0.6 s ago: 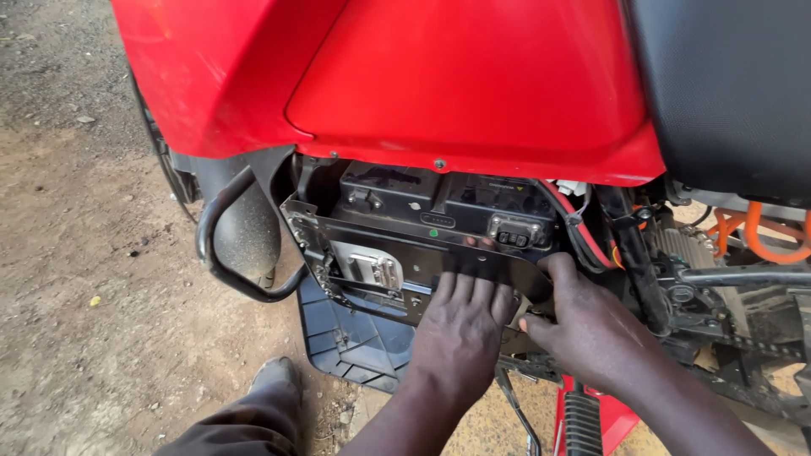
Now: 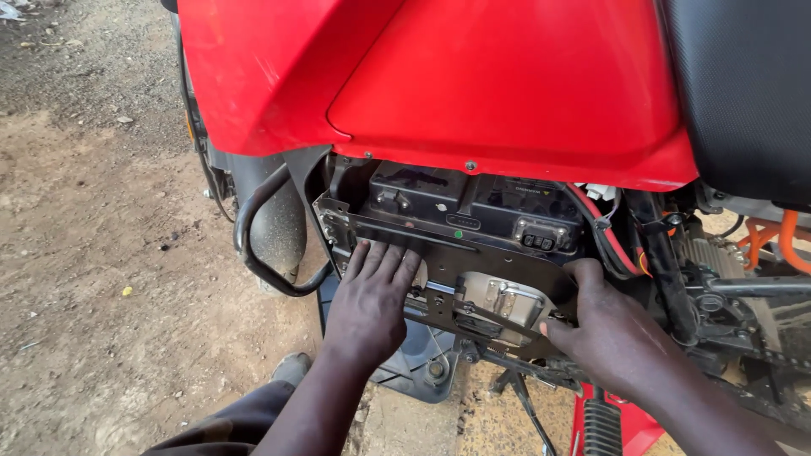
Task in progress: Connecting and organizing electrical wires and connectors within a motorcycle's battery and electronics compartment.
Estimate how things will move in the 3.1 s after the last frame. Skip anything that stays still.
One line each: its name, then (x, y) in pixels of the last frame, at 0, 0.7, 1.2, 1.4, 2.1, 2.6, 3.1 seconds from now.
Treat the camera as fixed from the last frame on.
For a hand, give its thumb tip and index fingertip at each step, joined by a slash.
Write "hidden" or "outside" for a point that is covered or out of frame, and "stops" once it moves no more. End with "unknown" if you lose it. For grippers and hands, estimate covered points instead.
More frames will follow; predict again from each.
left hand: (392, 304)/(416, 250) (388, 289)/(417, 235) (386, 270)/(373, 209) (389, 275)/(374, 207) (516, 356)/(516, 301) (499, 335)/(503, 299) (492, 310)/(492, 237)
right hand: (546, 325)/(564, 286) (544, 324)/(562, 280) (541, 323)/(557, 279) (541, 321)/(558, 274) (547, 322)/(557, 276) (547, 324)/(553, 276) (545, 324)/(557, 270)

